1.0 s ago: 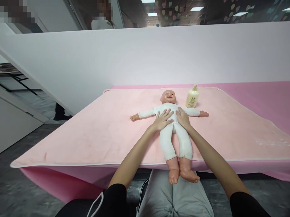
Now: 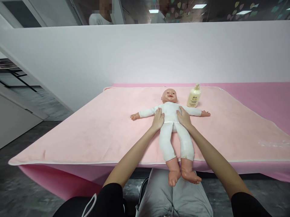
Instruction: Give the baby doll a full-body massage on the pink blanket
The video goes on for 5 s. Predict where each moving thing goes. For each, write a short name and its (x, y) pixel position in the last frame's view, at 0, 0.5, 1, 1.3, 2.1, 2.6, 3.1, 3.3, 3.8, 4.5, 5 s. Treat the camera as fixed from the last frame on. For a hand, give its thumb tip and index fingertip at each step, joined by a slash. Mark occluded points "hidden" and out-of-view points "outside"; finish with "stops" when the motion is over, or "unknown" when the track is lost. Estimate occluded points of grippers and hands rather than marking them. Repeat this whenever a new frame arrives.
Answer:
left hand: (163, 113)/(162, 108) (161, 113)/(162, 108) (164, 114)/(165, 109) (172, 119)/(177, 117) (167, 113)/(166, 107) (164, 112)/(165, 107) (165, 113)/(166, 108) (166, 113)/(167, 107) (160, 111)/(157, 106) (148, 112)/(142, 107) (144, 113)/(138, 114)
right hand: (178, 110)/(179, 106) (170, 117)/(165, 113) (170, 113)/(169, 108) (176, 110)/(177, 105) (172, 114)/(170, 109) (167, 118)/(163, 113) (168, 114)/(169, 106) (169, 112)/(171, 105) (174, 108)/(178, 104) (183, 108)/(186, 107) (196, 109)/(198, 110)

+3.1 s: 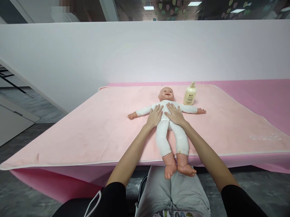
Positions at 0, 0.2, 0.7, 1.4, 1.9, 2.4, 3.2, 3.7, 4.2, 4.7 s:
left hand: (162, 111)/(163, 106) (163, 112)/(164, 106) (157, 110)/(154, 105) (145, 111)/(139, 106) (141, 113)/(135, 113) (137, 111)/(132, 112) (144, 107)/(138, 105) (141, 104)/(126, 103) (149, 107)/(137, 99) (152, 108)/(144, 97)
right hand: (165, 112)/(166, 105) (166, 110)/(168, 103) (171, 106)/(174, 102) (180, 106)/(183, 105) (192, 106)/(195, 108) (198, 105)/(199, 107) (198, 105)/(207, 102) (191, 105)/(202, 104) (190, 105)/(203, 100) (188, 104)/(201, 99)

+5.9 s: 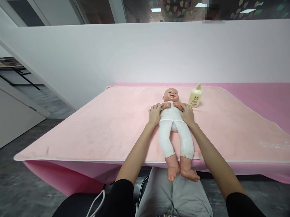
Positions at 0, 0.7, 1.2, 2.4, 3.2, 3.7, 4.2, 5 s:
left hand: (159, 111)/(164, 104) (149, 106)/(143, 103) unknown
right hand: (184, 111)/(178, 102) (196, 107)/(201, 104) (191, 106)/(198, 96) (198, 108)/(207, 105) (185, 111)/(179, 103) (198, 106)/(204, 102) (192, 107)/(196, 98) (193, 105)/(200, 100)

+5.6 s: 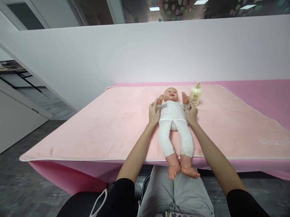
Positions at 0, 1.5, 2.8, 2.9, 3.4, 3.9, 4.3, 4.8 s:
left hand: (159, 108)/(157, 99) (159, 110)/(163, 102) (160, 110)/(166, 102) (161, 111)/(167, 103) (155, 105)/(148, 98) (149, 105)/(139, 100) (159, 109)/(164, 101) (157, 107)/(154, 98)
right hand: (186, 107)/(187, 97) (184, 110)/(180, 100) (187, 109)/(184, 98) (186, 110)/(180, 101) (192, 105)/(200, 96) (198, 105)/(206, 98) (186, 109)/(181, 100) (188, 106)/(193, 96)

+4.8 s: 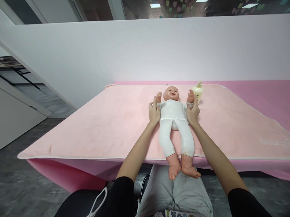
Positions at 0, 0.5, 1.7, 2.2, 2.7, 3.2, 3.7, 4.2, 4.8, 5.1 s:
left hand: (158, 106)/(154, 96) (152, 104)/(141, 98) (153, 103)/(145, 96) (146, 107)/(134, 103) (143, 110)/(127, 105) (159, 112)/(164, 108) stops
right hand: (189, 106)/(194, 95) (196, 105)/(204, 98) (196, 102)/(207, 96) (201, 104)/(207, 101) unknown

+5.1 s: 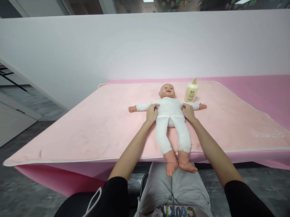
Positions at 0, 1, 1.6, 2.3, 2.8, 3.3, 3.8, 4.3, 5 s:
left hand: (154, 110)/(160, 106) (178, 153)/(181, 140) (163, 135)/(161, 125) unknown
right hand: (185, 109)/(181, 110) (187, 106)/(190, 103) (192, 102)/(193, 101) (183, 101)/(186, 95) (182, 100)/(185, 94) (180, 102)/(179, 99) (178, 104)/(180, 97) (181, 104)/(182, 100) (181, 103)/(180, 102)

